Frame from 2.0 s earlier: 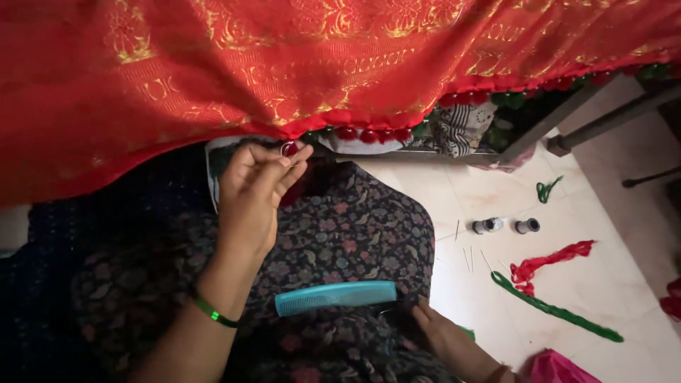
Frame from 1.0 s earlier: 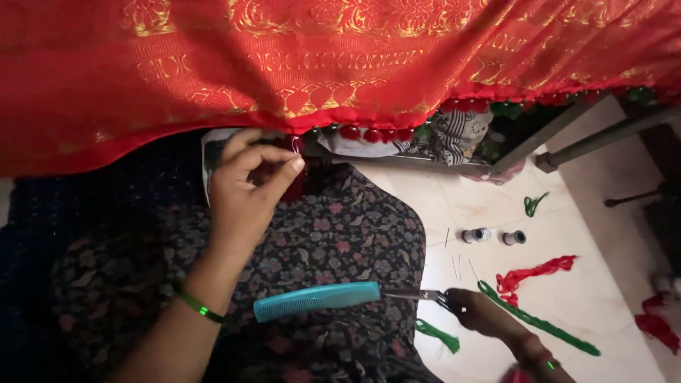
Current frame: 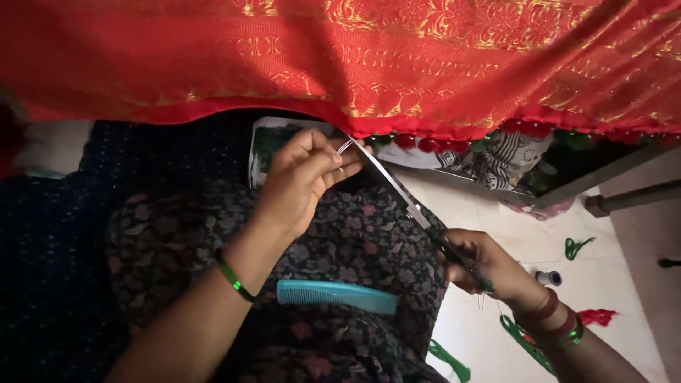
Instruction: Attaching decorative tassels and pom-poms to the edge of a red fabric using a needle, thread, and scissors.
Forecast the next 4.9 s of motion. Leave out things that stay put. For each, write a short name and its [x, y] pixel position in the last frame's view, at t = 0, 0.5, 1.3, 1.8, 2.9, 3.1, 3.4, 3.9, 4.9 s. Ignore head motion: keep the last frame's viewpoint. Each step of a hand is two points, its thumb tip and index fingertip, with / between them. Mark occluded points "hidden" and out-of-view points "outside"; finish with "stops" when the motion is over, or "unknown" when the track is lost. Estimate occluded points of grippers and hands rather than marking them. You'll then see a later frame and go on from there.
black-handled metal scissors: [419, 217] [468, 211] [429, 165] [396, 274] [384, 279] stops
red thread bundle: [343, 175] [341, 177] [306, 209] [289, 226] [441, 187] [471, 180] [420, 192] [400, 205] [462, 209]
thin silver thread: [344, 147] [327, 250] [327, 250] [327, 250] hidden hidden hidden hidden hidden
left hand: [335, 154]/[332, 156] [361, 135]/[363, 140] [352, 150]/[362, 156] [283, 251]/[293, 257] [305, 159]/[306, 175] [279, 134]/[271, 127] [303, 172]/[300, 159] [370, 226]/[367, 217] [313, 196]/[316, 175]
right hand: [449, 278]/[445, 269] [481, 278]/[495, 258] [447, 229]/[472, 192] [447, 288]/[429, 274] [480, 169]/[479, 170] [486, 179]/[481, 168] [436, 188]/[434, 177] [466, 182]/[468, 174] [599, 189]/[596, 184]

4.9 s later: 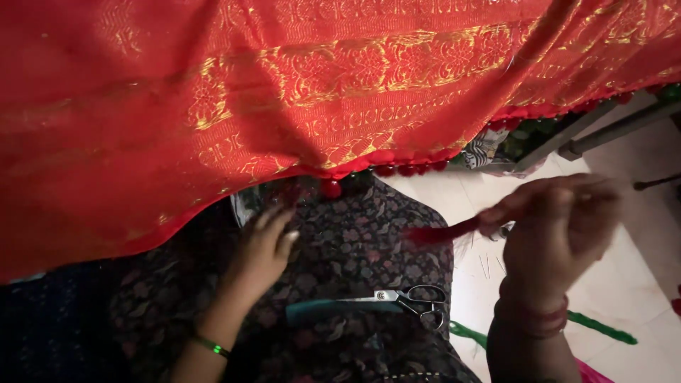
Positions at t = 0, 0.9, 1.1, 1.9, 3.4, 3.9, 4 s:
red and gold fabric: [335, 90] [339, 91] [339, 91] [341, 91] [321, 106] stops
red thread bundle: [442, 232] [412, 234] [394, 244] [410, 247] hidden hidden hidden
left hand: [294, 237]/[292, 215] [337, 186]/[338, 178] [343, 188]/[331, 170] [338, 185]/[337, 178] [313, 215]/[306, 193] [314, 218]/[314, 206] [313, 219]/[312, 204]
right hand: [566, 192]/[563, 187] [455, 219]/[451, 212] [453, 219]/[450, 213] [445, 222]/[444, 216] [348, 217]/[342, 207] [340, 218]/[337, 211] [341, 218]/[339, 209]

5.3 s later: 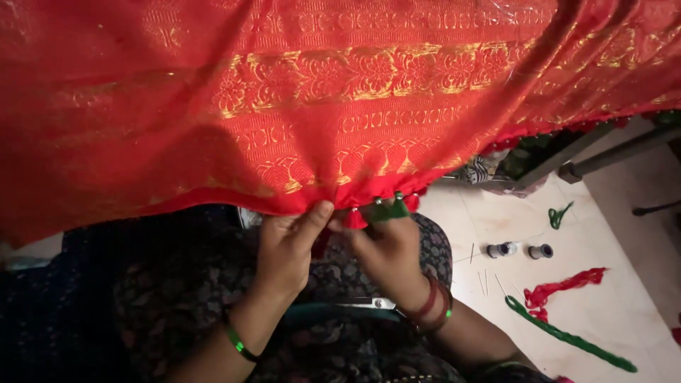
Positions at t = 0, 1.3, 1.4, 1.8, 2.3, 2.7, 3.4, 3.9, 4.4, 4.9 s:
blue plastic comb: [340, 313] [340, 313] [340, 313] [340, 313] [340, 313] [340, 313] [340, 313] [335, 312] [329, 303] [384, 223]
red and gold fabric: [346, 106] [343, 107] [338, 104] [330, 102] [351, 101] [349, 82] [328, 144] [323, 156] [333, 129] [346, 92]
red thread bundle: [320, 243] [336, 223] [331, 221] [402, 113] [453, 229] [336, 231] [332, 223] [310, 210] [330, 197] [316, 204]
left hand: [323, 207]/[335, 208] [324, 188]/[341, 180] [322, 182]/[336, 174] [320, 177]/[326, 161] [327, 209]/[330, 192] [331, 191]/[341, 186] [330, 184]/[332, 176] [326, 169]/[323, 158] [332, 160]/[326, 147] [329, 161]/[324, 149]
right hand: [348, 226]/[346, 218] [376, 159]/[381, 159] [371, 158]/[376, 155] [499, 12]/[514, 2] [587, 193]/[588, 169] [364, 284]/[352, 284] [342, 188]/[333, 189] [361, 322]/[349, 318] [352, 317]/[346, 311] [393, 253]/[379, 221]

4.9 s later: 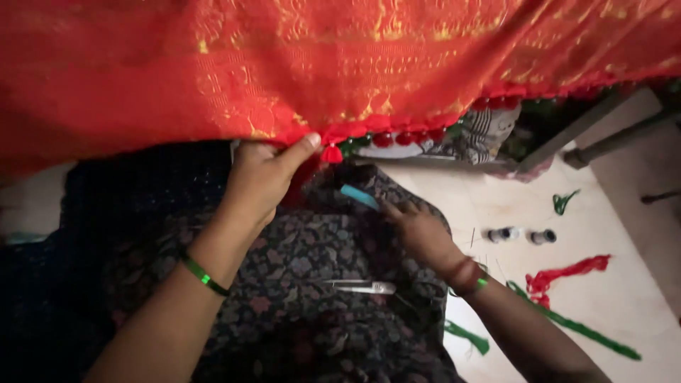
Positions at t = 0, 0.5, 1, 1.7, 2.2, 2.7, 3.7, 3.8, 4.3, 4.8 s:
blue plastic comb: [375, 203] [381, 164] [383, 176] [384, 188] [364, 253] [340, 288] stops
red and gold fabric: [330, 62] [326, 64] [322, 62] [317, 73] [316, 72] [318, 69] [337, 79] [335, 76] [332, 78] [321, 78]
red thread bundle: [301, 181] [316, 197] [306, 167] [310, 176] [303, 191] [313, 201] [360, 202] [344, 204] [318, 197] [313, 204]
left hand: [313, 136]/[309, 123] [315, 138]/[324, 141] [312, 139]/[317, 140] [313, 142]/[317, 146] [313, 146]/[317, 145] [313, 178]/[326, 184] [322, 187]/[324, 178] [323, 185]/[327, 175] [314, 176]/[326, 180] [316, 165]/[325, 168]
right hand: [385, 235]/[371, 203] [374, 188]/[355, 164] [368, 174]/[344, 174] [373, 187]/[355, 179] [371, 258]/[346, 252] [330, 169]/[318, 179] [381, 204]/[373, 226] [360, 213]/[355, 234] [334, 167]/[318, 174] [322, 180]/[317, 175]

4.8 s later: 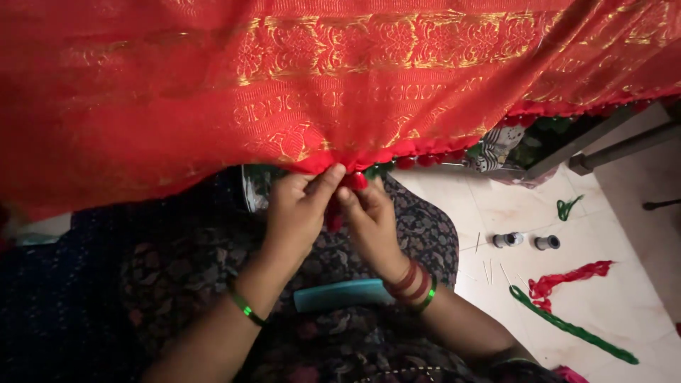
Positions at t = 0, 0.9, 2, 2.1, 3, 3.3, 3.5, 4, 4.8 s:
red and gold fabric: [351, 85] [360, 87] [360, 83] [357, 82] [333, 93] [357, 90] [365, 97] [338, 89] [353, 60]
red thread bundle: [334, 211] [366, 223] [339, 206] [338, 190] [342, 206] [342, 203] [344, 220] [318, 207] [330, 180]
thin silver thread: hidden hidden [351, 230] [351, 229] [349, 220] [346, 220] [368, 187] [343, 194] hidden
left hand: [340, 172]/[349, 175] [347, 180]/[353, 170] [336, 175]/[342, 176] [329, 172]/[334, 173] [348, 176]/[357, 178] [343, 176]/[347, 184] [355, 195]/[358, 192] [342, 177]/[343, 184] [333, 167]/[331, 159]
right hand: [344, 187]/[339, 181] [383, 202]/[385, 200] [384, 254]/[383, 252] [423, 259]/[422, 261] [355, 237]/[353, 197] [378, 220]/[372, 208] [394, 184]/[384, 174] [414, 167]/[409, 163] [328, 148]/[317, 125]

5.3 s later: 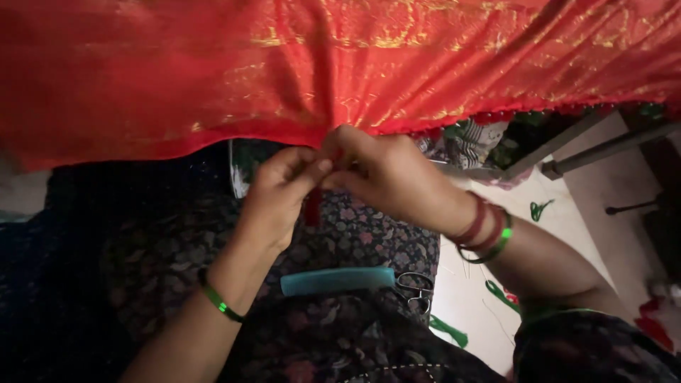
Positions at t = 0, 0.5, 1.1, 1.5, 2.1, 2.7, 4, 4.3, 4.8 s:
red and gold fabric: [340, 66] [339, 72] [332, 66] [324, 77] [339, 63] [333, 72] [339, 68] [330, 71] [322, 74]
red thread bundle: [313, 205] [288, 176] [309, 192] hidden hidden [308, 187] hidden [318, 199] hidden
thin silver thread: hidden hidden hidden hidden hidden [318, 177] [325, 163] [315, 156] [328, 164]
left hand: [326, 164]/[328, 166] [321, 162]/[315, 161] [324, 160]/[324, 162] [323, 168]/[323, 162] [321, 158]/[318, 153] [303, 148]/[301, 149] [328, 172]/[323, 166] [319, 168]/[318, 168] [325, 174]/[320, 172]
right hand: [333, 173]/[337, 154] [356, 170]/[333, 160] [337, 171]/[336, 155] [366, 171]/[338, 163] [333, 150]/[336, 140] [338, 155]/[331, 156] [345, 170]/[335, 158] [336, 174]/[323, 158] [346, 161]/[340, 152]

